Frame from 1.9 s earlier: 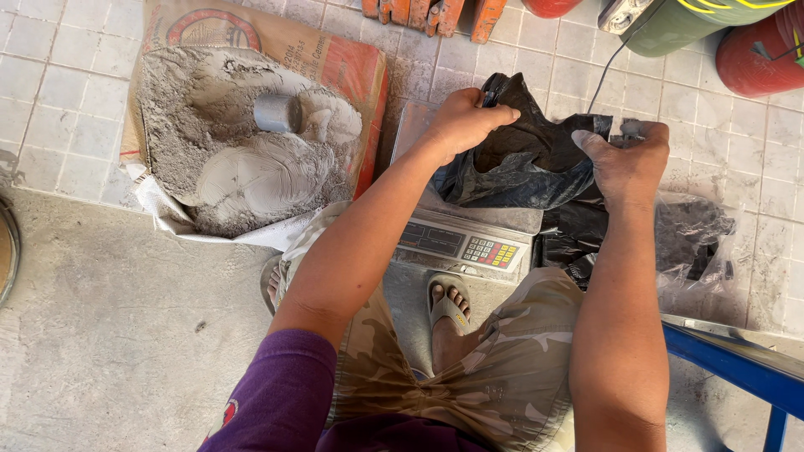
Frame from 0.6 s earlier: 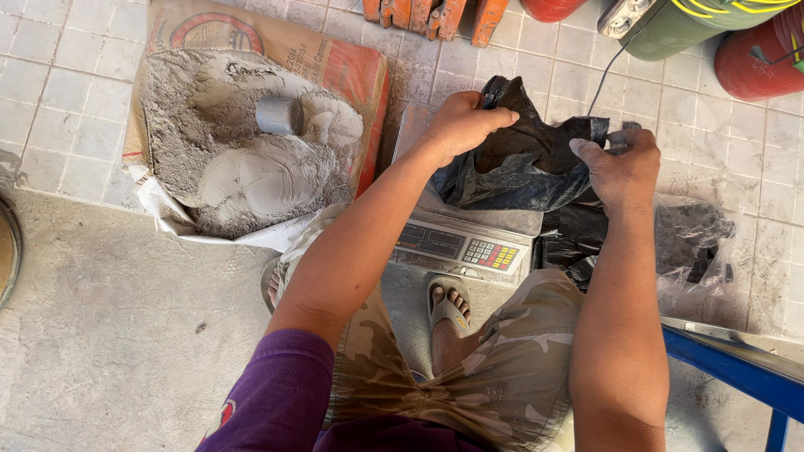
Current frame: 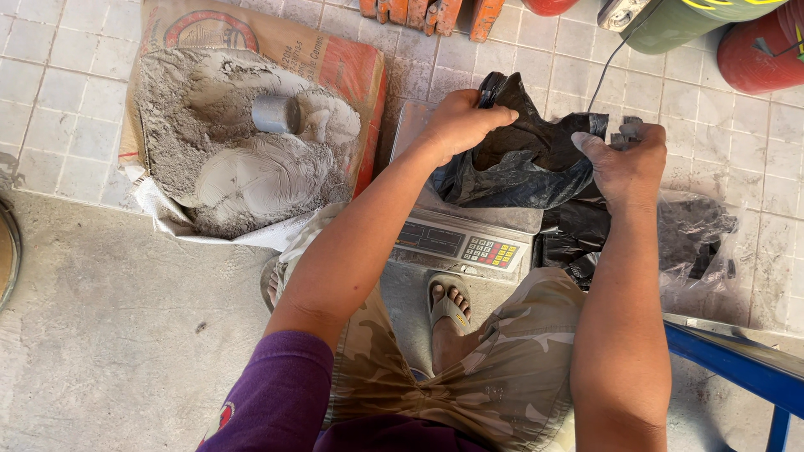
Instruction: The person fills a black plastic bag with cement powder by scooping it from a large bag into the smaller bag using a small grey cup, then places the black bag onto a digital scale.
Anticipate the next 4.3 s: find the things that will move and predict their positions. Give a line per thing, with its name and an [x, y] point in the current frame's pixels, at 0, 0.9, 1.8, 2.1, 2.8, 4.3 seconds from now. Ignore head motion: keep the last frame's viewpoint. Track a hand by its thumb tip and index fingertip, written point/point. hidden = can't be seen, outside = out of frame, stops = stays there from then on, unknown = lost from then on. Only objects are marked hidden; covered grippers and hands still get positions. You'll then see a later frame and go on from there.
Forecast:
black plastic bag: [521, 158] [511, 147] [214, 194] [184, 177] [155, 195] [143, 192]
small grey cup: [276, 114] [276, 114] hidden hidden [286, 117] [232, 112]
left hand: [513, 115]/[501, 120] [491, 63]/[459, 58] [116, 160]/[130, 161] [123, 185]/[142, 181] [182, 232]/[187, 247] [148, 198]/[177, 195]
right hand: [578, 133]/[625, 127] [607, 111]/[612, 129] [266, 119]/[270, 111] [303, 35]/[305, 60] [277, 132]/[280, 93] [211, 98]/[244, 99]

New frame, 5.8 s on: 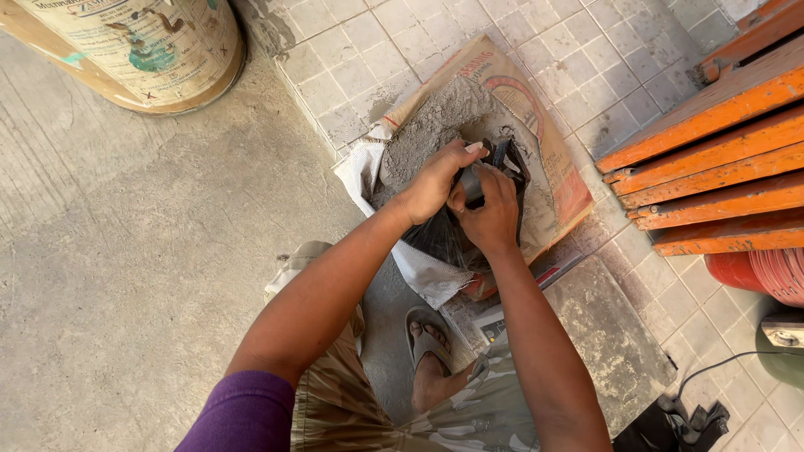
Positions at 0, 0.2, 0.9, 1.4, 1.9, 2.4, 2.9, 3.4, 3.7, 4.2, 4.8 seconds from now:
black plastic bag: [452, 229] [447, 231] [474, 220] [463, 229] [494, 231] [660, 308] [724, 422] [690, 411] [696, 410] [693, 404] [691, 404]
small grey cup: [474, 186] [470, 188] [538, 170] [485, 174] [488, 179] [492, 185] stops
left hand: [480, 147]/[481, 142] [477, 145]/[476, 140] [464, 154]/[479, 155] [469, 147]/[480, 147] [494, 133]/[490, 125] [678, 202]/[680, 167] [780, 353]/[758, 345] [714, 356]/[702, 352] [714, 369]/[685, 360] [728, 373]/[677, 337] [733, 380]/[682, 337]
right hand: [451, 195]/[477, 166] [451, 196]/[472, 169] [561, 157]/[555, 169] [473, 185]/[497, 172] [584, 188]/[576, 192] [757, 321]/[762, 334] outside [723, 421]/[736, 442] [723, 410]/[732, 426] [724, 403]/[739, 434] [715, 401]/[732, 414]

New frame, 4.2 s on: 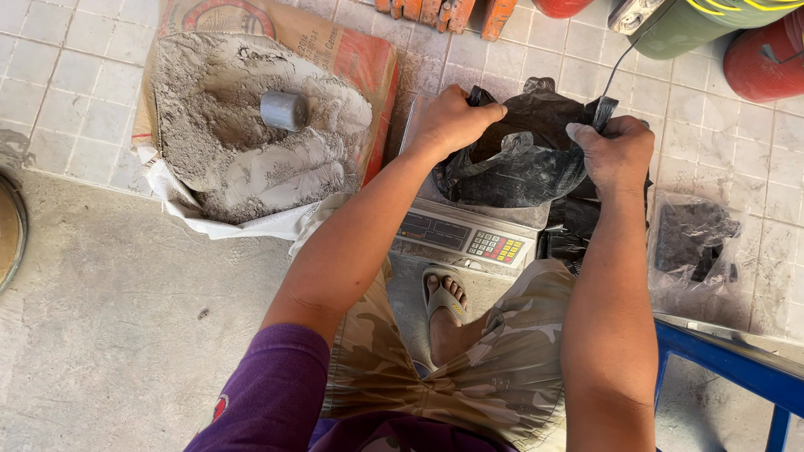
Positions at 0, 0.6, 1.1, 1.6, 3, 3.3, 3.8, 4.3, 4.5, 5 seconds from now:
black plastic bag: [518, 154] [518, 155] [515, 156] [517, 154] [517, 154] [517, 154] [510, 160] [507, 159] [445, 141] [203, 188]
left hand: [505, 105]/[471, 109] [507, 108]/[473, 105] [521, 117]/[478, 116] [523, 101]/[451, 82] [526, 104]/[465, 83] [526, 109]/[467, 98] [492, 94]/[496, 106] [480, 92]/[474, 91] [410, 64]/[377, 82] [127, 99]/[158, 92]
right hand: [571, 126]/[597, 140] [566, 130]/[588, 128] [557, 132]/[575, 129] [555, 122]/[601, 109] [562, 121]/[607, 105] [558, 125]/[600, 108] [539, 115]/[575, 105] [620, 76]/[628, 103] [590, 57]/[604, 78] [301, 84]/[318, 88]

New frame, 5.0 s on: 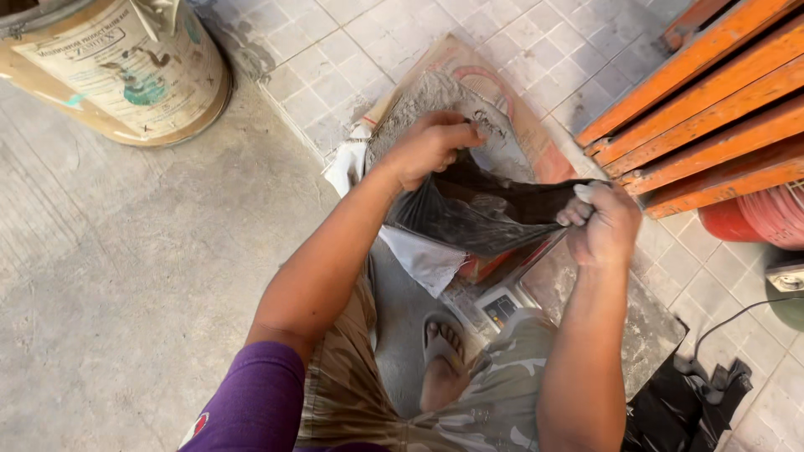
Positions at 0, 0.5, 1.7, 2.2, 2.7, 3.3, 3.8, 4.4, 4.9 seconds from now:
black plastic bag: [471, 211] [457, 174] [433, 169] [430, 171] [436, 179] [414, 198] [404, 193] [425, 181] [430, 194]
small grey cup: [475, 169] [475, 169] hidden hidden [467, 139] [457, 165] [482, 148] [512, 127] hidden
left hand: [481, 132]/[473, 129] [428, 138]/[433, 138] [437, 154]/[446, 152] [428, 144]/[432, 142] [425, 136]/[429, 135] [426, 103]/[441, 118] [429, 104]/[442, 125] [426, 105]/[443, 121] [432, 104]/[434, 133]
right hand: [578, 187]/[587, 197] [537, 152]/[529, 160] [443, 155]/[454, 169] [454, 156]/[459, 165] [482, 134]/[481, 139] [464, 149]/[471, 147] [426, 181]/[435, 154] [504, 137]/[541, 123] [469, 139]/[478, 138]

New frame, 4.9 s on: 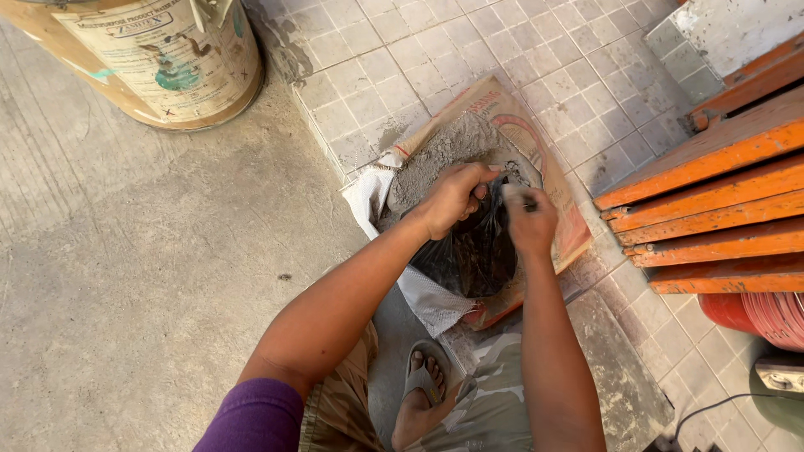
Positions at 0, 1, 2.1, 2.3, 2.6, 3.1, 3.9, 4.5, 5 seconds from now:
black plastic bag: [467, 245] [552, 271] [692, 436] [681, 428] [676, 424] [677, 425] [671, 423] [711, 413] [494, 280]
left hand: [496, 164]/[490, 190] [568, 172]/[579, 166] [749, 393]/[737, 380] [714, 381]/[706, 378] [707, 397]/[697, 389] [708, 406]/[697, 396] [712, 404]/[702, 398] [781, 359]/[726, 339] [527, 212]/[510, 222]
right hand: [509, 189]/[516, 190] [642, 271]/[654, 279] outside [727, 443]/outside [717, 435]/outside [710, 432]/[730, 446] [718, 431]/[722, 442] outside [594, 261]/[598, 262]

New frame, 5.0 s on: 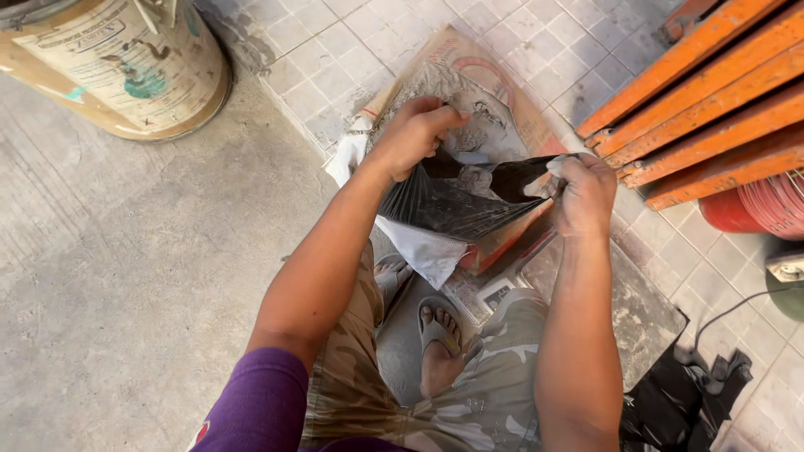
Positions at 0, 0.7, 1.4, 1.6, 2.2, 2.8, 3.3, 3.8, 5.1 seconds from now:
black plastic bag: [459, 198] [456, 166] [449, 161] [441, 165] [427, 174] [410, 194] [398, 191] [419, 188] [421, 189]
small grey cup: [471, 158] [471, 158] [472, 148] [474, 138] [485, 90] [458, 127] [447, 161] [469, 154] [467, 155]
left hand: [460, 114]/[451, 131] [434, 130]/[439, 145] [435, 124]/[439, 137] [434, 123]/[440, 143] [420, 103]/[431, 130] [396, 87]/[412, 106] [400, 94]/[409, 118] [409, 106]/[424, 126] [421, 113]/[430, 142]
right hand: [556, 165]/[560, 165] [510, 153]/[518, 162] [471, 138]/[501, 144] [437, 151]/[473, 148] [507, 79]/[503, 88] [488, 122]/[478, 128] [435, 169]/[466, 141] [459, 166]/[489, 135] [461, 179]/[484, 141]

